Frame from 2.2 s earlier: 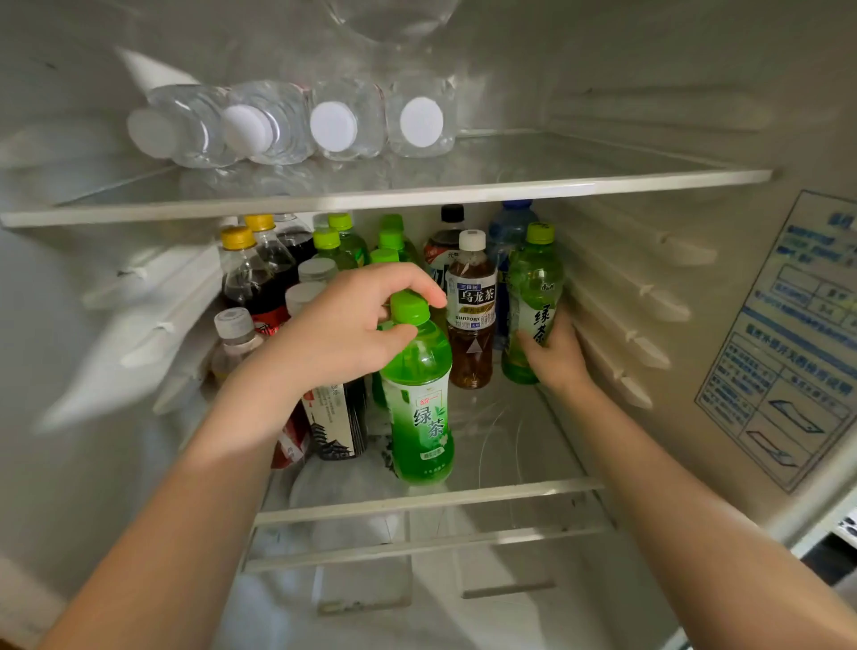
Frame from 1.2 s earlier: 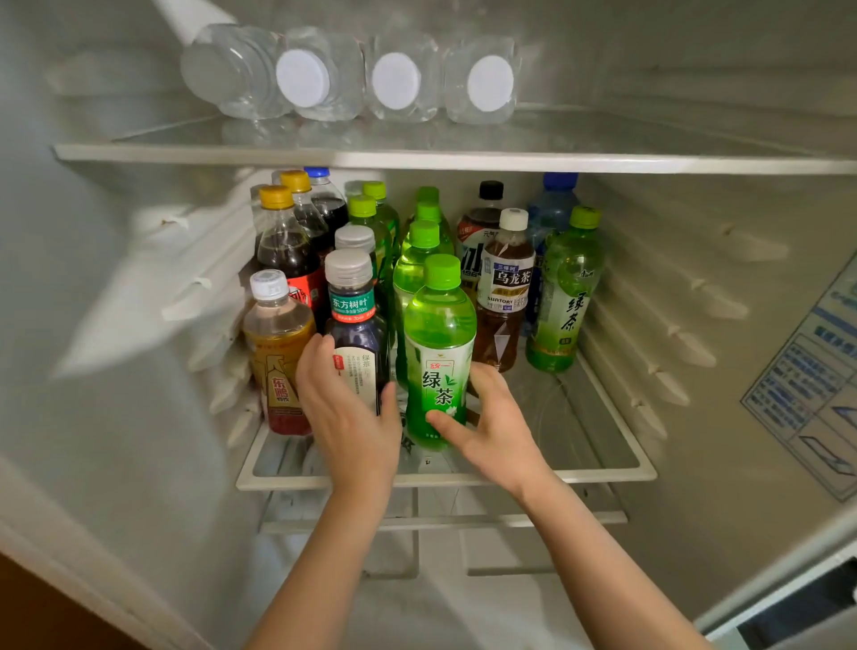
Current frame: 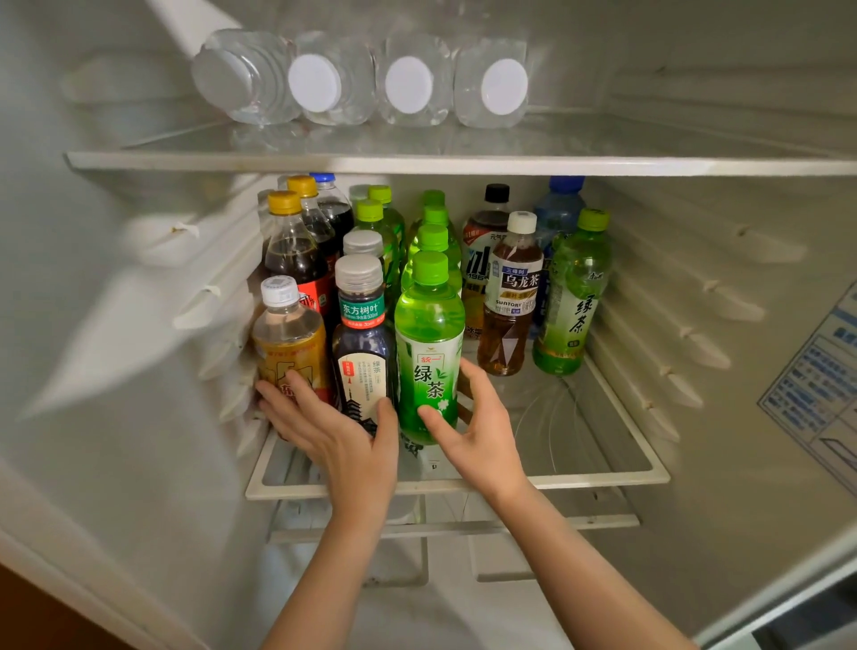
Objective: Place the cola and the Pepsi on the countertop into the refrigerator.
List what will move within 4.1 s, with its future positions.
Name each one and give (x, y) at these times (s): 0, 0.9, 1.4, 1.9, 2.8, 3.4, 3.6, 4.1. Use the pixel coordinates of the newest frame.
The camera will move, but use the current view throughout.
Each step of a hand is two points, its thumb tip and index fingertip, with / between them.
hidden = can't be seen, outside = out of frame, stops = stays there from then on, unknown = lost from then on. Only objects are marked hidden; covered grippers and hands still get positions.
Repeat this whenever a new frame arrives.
oolong tea bottle with white cap: (512, 295) (509, 295) (520, 331) (520, 323) (514, 321) (517, 322) (514, 324) (527, 347)
green tea bottle with lime cap: (573, 293) (573, 293) (573, 293) (577, 292) (505, 263) (505, 263) (514, 270) (514, 270)
left hand: (386, 397)/(290, 371) (452, 411)/(383, 351) (510, 423)/(488, 393) (529, 384)/(485, 333) (521, 383)/(480, 335) (513, 325)/(479, 308) (499, 308)/(494, 300) (530, 348)/(510, 320)
right hand: (418, 408)/(446, 356) (485, 322)/(528, 310) (490, 372)/(534, 333) (575, 301)/(588, 274) (523, 313)/(517, 297) (538, 297)/(511, 302) (535, 301)/(492, 308) (534, 330)/(503, 328)

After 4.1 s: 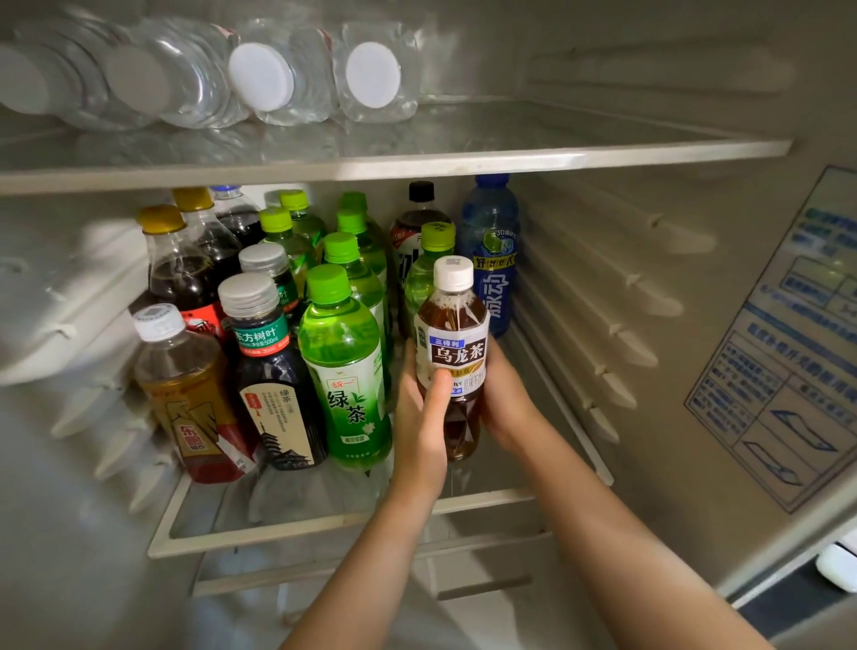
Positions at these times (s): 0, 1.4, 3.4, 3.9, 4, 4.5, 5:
oolong tea bottle with white cap: (453, 358) (448, 358) (455, 381) (447, 385) (437, 385) (433, 383) (401, 396)
green tea bottle with lime cap: (426, 284) (426, 284) (417, 308) (406, 313) (401, 313) (404, 309) (410, 323)
blue sports drink bottle: (490, 256) (492, 259) (409, 255) stops
left hand: (451, 361)/(437, 329) (474, 396)/(420, 342) (471, 410)/(425, 365) (471, 417)/(422, 377) (466, 418)/(417, 384) (459, 457)/(392, 397) (433, 475)/(383, 414)
right hand: (468, 336)/(429, 338) (466, 272)/(512, 257) (449, 345)/(435, 339) (452, 351)/(430, 352) (450, 352)/(424, 349) (451, 352)/(435, 345) (443, 395)/(443, 381)

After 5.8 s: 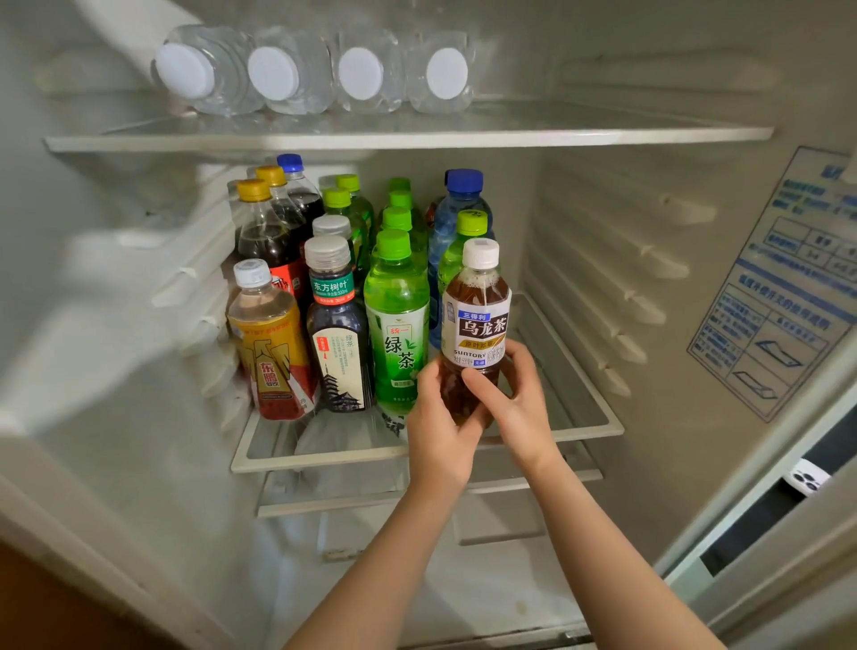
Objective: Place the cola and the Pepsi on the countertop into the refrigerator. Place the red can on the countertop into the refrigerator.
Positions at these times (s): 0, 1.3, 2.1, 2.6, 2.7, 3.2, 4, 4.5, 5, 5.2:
oolong tea bottle with white cap: (475, 332) (457, 330) stops
left hand: (489, 404)/(448, 352) (582, 628)/(592, 626) unknown
right hand: (462, 374)/(480, 345) outside unknown

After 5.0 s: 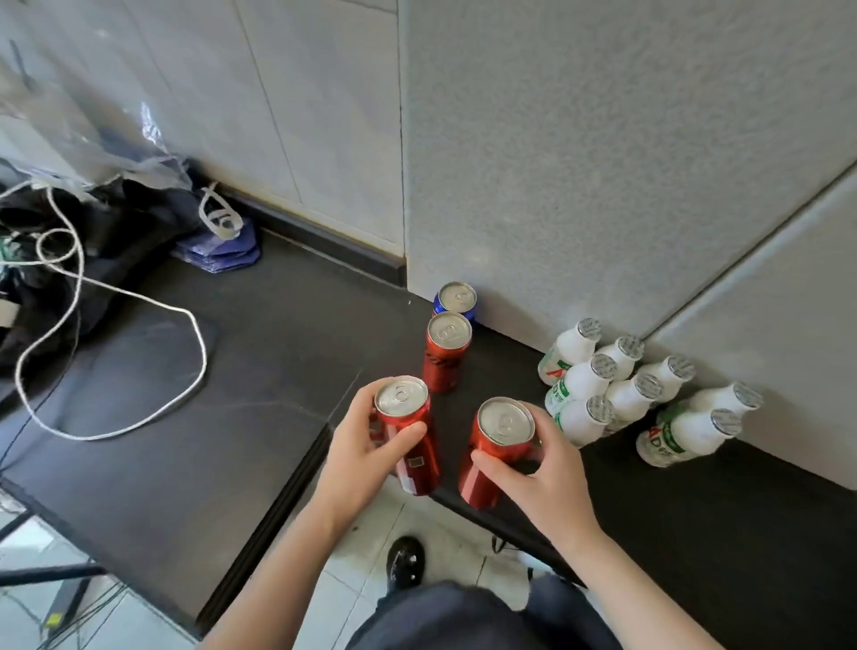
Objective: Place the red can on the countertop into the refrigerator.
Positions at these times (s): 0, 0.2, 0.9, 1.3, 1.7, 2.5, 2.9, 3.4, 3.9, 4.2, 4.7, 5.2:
slim red cola can: (408, 434) (367, 493) outside hidden hidden hidden hidden hidden hidden hidden hidden hidden
slim red cola can: (494, 452) (453, 463) outside hidden hidden hidden hidden hidden hidden hidden hidden hidden
left hand: (424, 427)/(408, 383) (373, 491)/(347, 447) outside unknown
right hand: (472, 460)/(495, 410) (427, 483)/(439, 422) outside unknown

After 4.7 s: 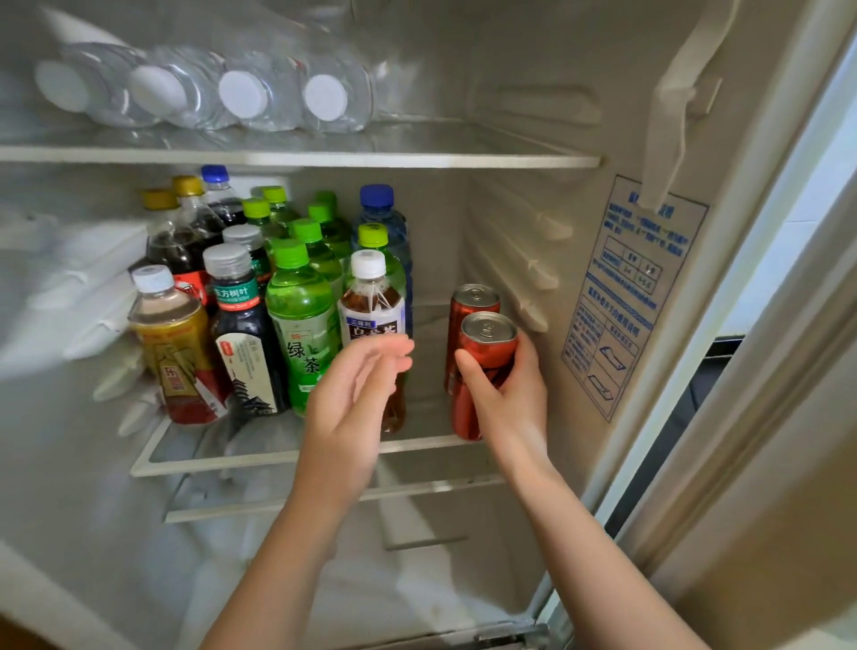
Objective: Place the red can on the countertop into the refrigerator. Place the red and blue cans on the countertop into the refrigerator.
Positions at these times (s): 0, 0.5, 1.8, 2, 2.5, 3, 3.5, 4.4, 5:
left hand: (390, 356)/(417, 343) (330, 421)/(339, 416) outside unknown
right hand: (458, 353)/(486, 326) (445, 338)/(474, 312) unknown

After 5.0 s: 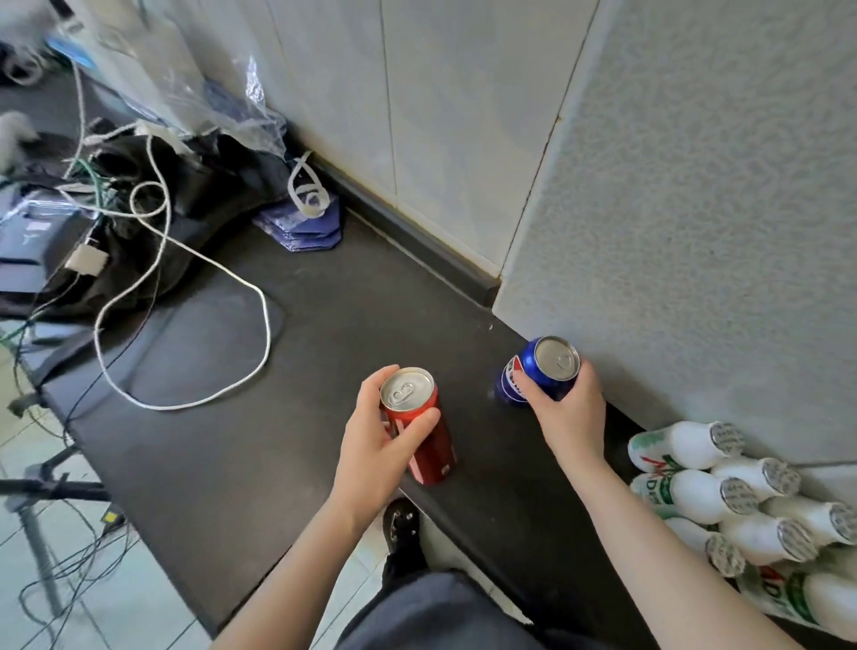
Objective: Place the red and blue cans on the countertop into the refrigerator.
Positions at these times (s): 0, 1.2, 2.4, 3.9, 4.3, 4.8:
slim red cola can: (419, 425) outside hidden hidden hidden hidden
blue Pepsi can: (538, 371) outside hidden hidden hidden hidden
left hand: (432, 413)/(406, 372) outside unknown
right hand: (514, 377)/(555, 349) outside unknown

